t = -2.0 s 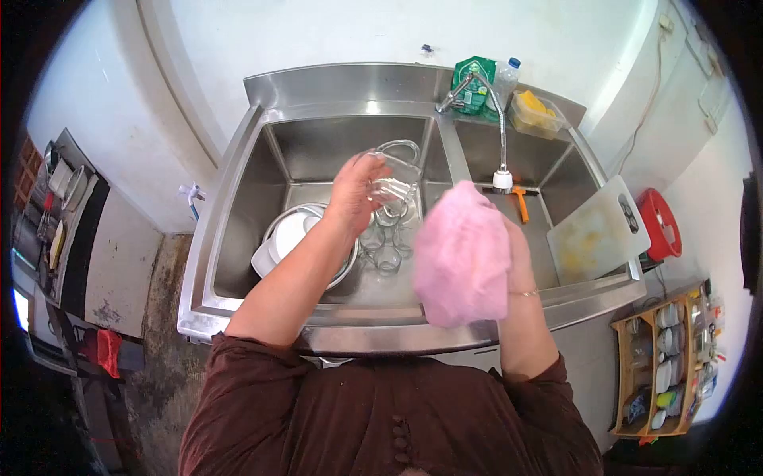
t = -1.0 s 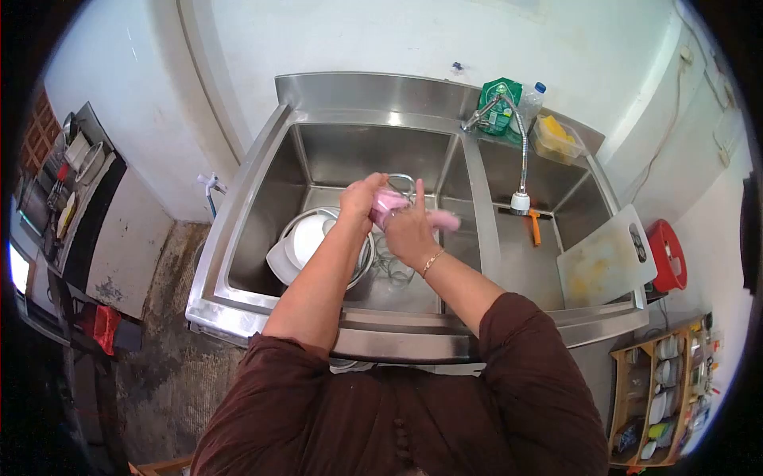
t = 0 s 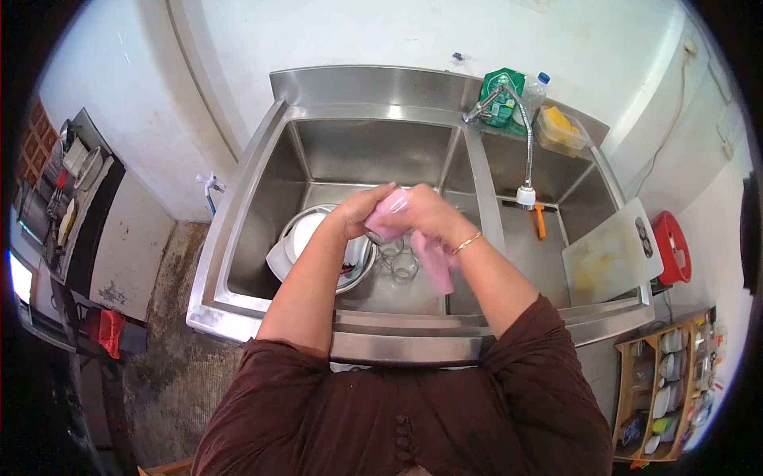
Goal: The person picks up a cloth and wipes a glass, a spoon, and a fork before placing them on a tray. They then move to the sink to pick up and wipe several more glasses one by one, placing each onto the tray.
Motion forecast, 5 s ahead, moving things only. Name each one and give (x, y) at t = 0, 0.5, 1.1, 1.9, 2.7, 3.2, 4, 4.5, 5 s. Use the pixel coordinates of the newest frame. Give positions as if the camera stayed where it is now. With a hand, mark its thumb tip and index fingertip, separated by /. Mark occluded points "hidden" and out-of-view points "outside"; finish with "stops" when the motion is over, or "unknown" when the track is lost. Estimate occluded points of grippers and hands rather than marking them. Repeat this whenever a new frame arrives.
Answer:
pink cloth: (408, 232) (448, 194) (408, 169) (414, 170) (428, 223) (384, 216) (389, 186) (391, 189) (420, 230)
clear glass mug: (389, 214) (398, 198) (380, 192) (385, 203) (393, 224) (387, 189) (373, 189) (374, 179) (410, 179)
left hand: (390, 182)/(402, 195) (400, 172)/(392, 173) (390, 159)/(370, 168) (377, 174)/(392, 193) (400, 169)/(429, 205) (372, 156)/(381, 166) (371, 153)/(374, 158) (386, 166)/(384, 155) (409, 161)/(390, 146)
right hand: (384, 220)/(393, 209) (464, 149)/(451, 163) (395, 178)/(391, 168) (397, 187)/(401, 171) (411, 202)/(408, 203) (381, 202)/(380, 186) (389, 191)/(394, 170) (385, 170)/(393, 146) (458, 191)/(432, 186)

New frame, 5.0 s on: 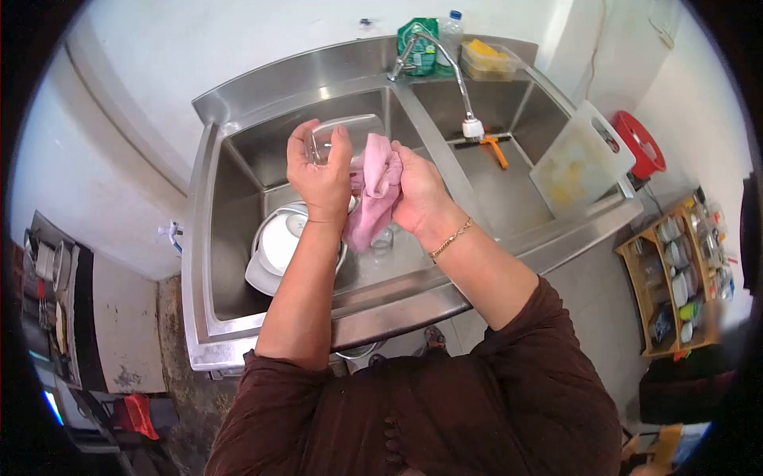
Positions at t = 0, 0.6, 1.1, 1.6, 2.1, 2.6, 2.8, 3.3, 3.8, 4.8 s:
pink cloth: (374, 190) (518, 299) (601, 308) (602, 372) (543, 446) outside (580, 472) (595, 463) (595, 446) (518, 358)
clear glass mug: (346, 143) (445, 152) (652, 271) (641, 353) (593, 416) (606, 439) (595, 449) (594, 453) (578, 455) outside
left hand: (338, 126)/(316, 119) (420, 119)/(407, 128) (656, 255)/(642, 230) (644, 363)/(645, 328) (574, 415)/(609, 420) (601, 437)/(604, 445) (603, 444)/(598, 453) (599, 452)/(592, 460) (576, 451)/(575, 454) (527, 357)/(523, 354)
right hand: (398, 140)/(371, 144) (515, 290)/(525, 241) (594, 307)/(620, 279) (614, 368)/(614, 368) (566, 433)/(558, 435) (585, 475)/(570, 475) (592, 475)/(582, 475) outside (587, 459)/(581, 454) unknown

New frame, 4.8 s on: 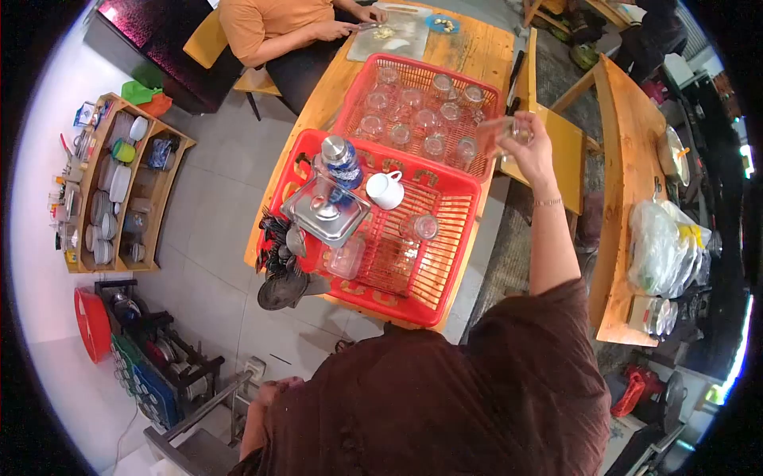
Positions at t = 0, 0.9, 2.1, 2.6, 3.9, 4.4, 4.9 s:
pink cloth: (290, 386) (300, 386) (306, 380) (305, 377) (308, 379) (314, 391) (318, 392)
clear glass mug: (501, 136) (468, 102) (465, 105) (469, 94) stops
left hand: (281, 383)/(283, 383) (293, 381)/(294, 387) (302, 377)/(300, 384) (302, 373)/(304, 382) (302, 374)/(303, 378) (309, 387)/(312, 390) (311, 386)/(315, 389)
right hand: (503, 134)/(515, 114) (464, 103)/(470, 90) (456, 103)/(463, 98) (429, 86)/(437, 82) (422, 78)/(425, 70) (400, 77)/(414, 64) (428, 91)/(439, 83)

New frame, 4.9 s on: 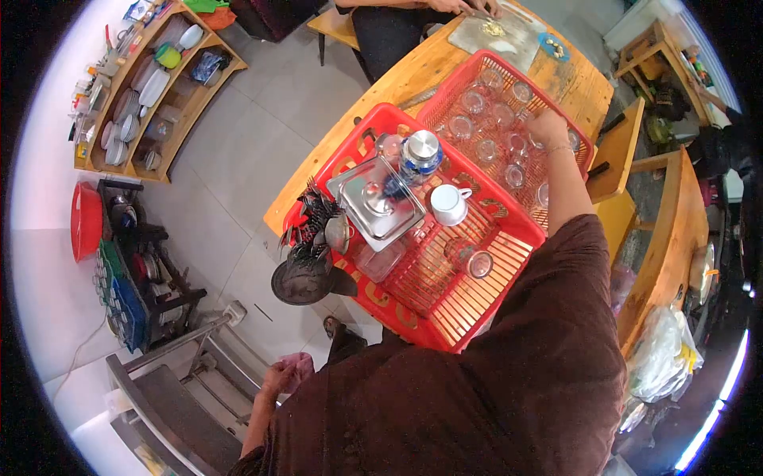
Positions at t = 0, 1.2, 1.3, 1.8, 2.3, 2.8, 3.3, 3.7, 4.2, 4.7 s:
pink cloth: (296, 369) (300, 371) (300, 370) (303, 369) (296, 367) (247, 424) (233, 424) (222, 419) (225, 411) (268, 407)
left hand: (292, 361)/(294, 364) (294, 363)/(295, 366) (292, 361)/(298, 365) (302, 363)/(301, 366) (282, 361)/(277, 361) (245, 426)/(238, 418) outside/(216, 473) outside outside outside
right hand: (530, 117)/(542, 113) (508, 141)/(513, 130) (509, 131)/(513, 122) (505, 134)/(508, 123) (524, 168)/(529, 151) (243, 415)/(254, 410) (213, 414)/(219, 418) (202, 417)/(206, 411) (196, 404)/(207, 404) (245, 398)/(255, 398)

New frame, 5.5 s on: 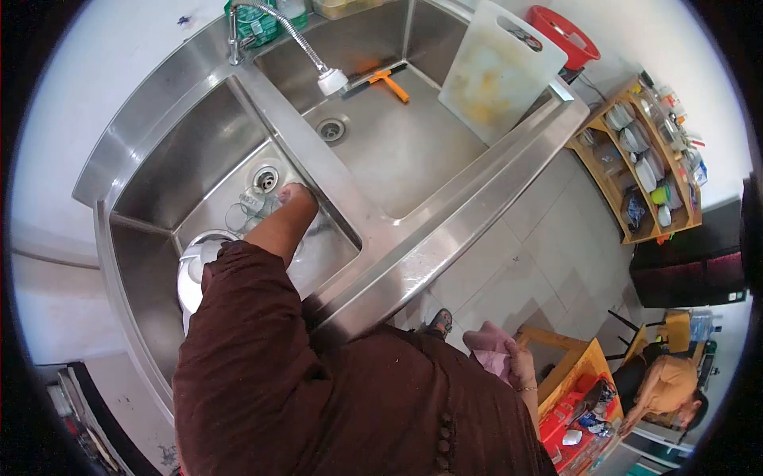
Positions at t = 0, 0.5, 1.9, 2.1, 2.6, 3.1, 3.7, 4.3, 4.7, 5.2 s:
pink cloth: (490, 350) (486, 340) (535, 285) (577, 276) (670, 255) (579, 207) (552, 197) (628, 244) (630, 228) (590, 198)
clear glass mug: (288, 210) (289, 209) (190, 160) (191, 157) (534, 134) (597, 164) (570, 185) (629, 255) (559, 199) (564, 171)
left hand: (296, 213)/(293, 205) (303, 210)/(296, 195) (161, 139)/(169, 143) (150, 151)/(174, 145) (498, 80)/(510, 92) (601, 142)/(574, 108) (576, 158)/(549, 129) (628, 243)/(616, 218) (547, 160)/(551, 165) (580, 159)/(529, 127)
right hand: (509, 338)/(505, 345) (506, 332)/(502, 338) (559, 259)/(547, 261) (604, 238)/(583, 240) (716, 266)/(696, 208) (561, 239)/(574, 162) (534, 213)/(543, 189) (626, 216)/(617, 222) (650, 219)/(630, 200) (608, 184)/(584, 148)

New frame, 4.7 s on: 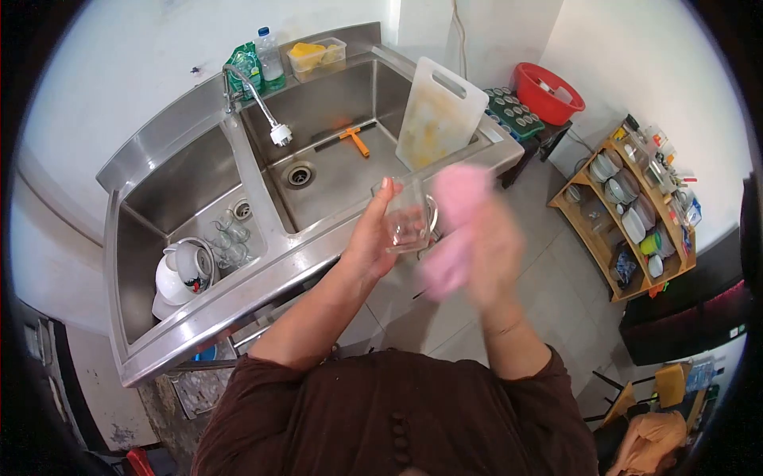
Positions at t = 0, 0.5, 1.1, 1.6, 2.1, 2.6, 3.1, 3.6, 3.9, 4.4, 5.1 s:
pink cloth: (453, 226) (422, 206) (461, 211) (437, 254) (437, 255) (422, 281) (434, 300) (446, 335) (474, 353) (540, 400) (538, 445)
clear glass mug: (408, 215) (380, 181) (431, 251) (432, 277) (419, 291) (405, 298) (399, 285) (432, 340) (458, 351) (521, 379) (510, 446)
left hand: (388, 179)/(419, 190) (391, 168)/(365, 153) (420, 202)/(448, 229) (436, 270)/(447, 252) (390, 281)/(433, 287) (410, 324)/(425, 273) (411, 317)/(410, 243) (421, 355)/(451, 303) (457, 343)/(461, 326) (535, 345)/(512, 360) (537, 418)/(519, 425)
right hand: (475, 211)/(461, 200) (426, 187)/(424, 163) (462, 198)/(445, 184) (433, 236)/(431, 233) (444, 232)/(432, 233) (429, 258)/(425, 258) (429, 300)/(450, 277) (487, 324)/(456, 303) (510, 346)/(489, 324) (540, 395)/(560, 381) (542, 452)/(526, 439)

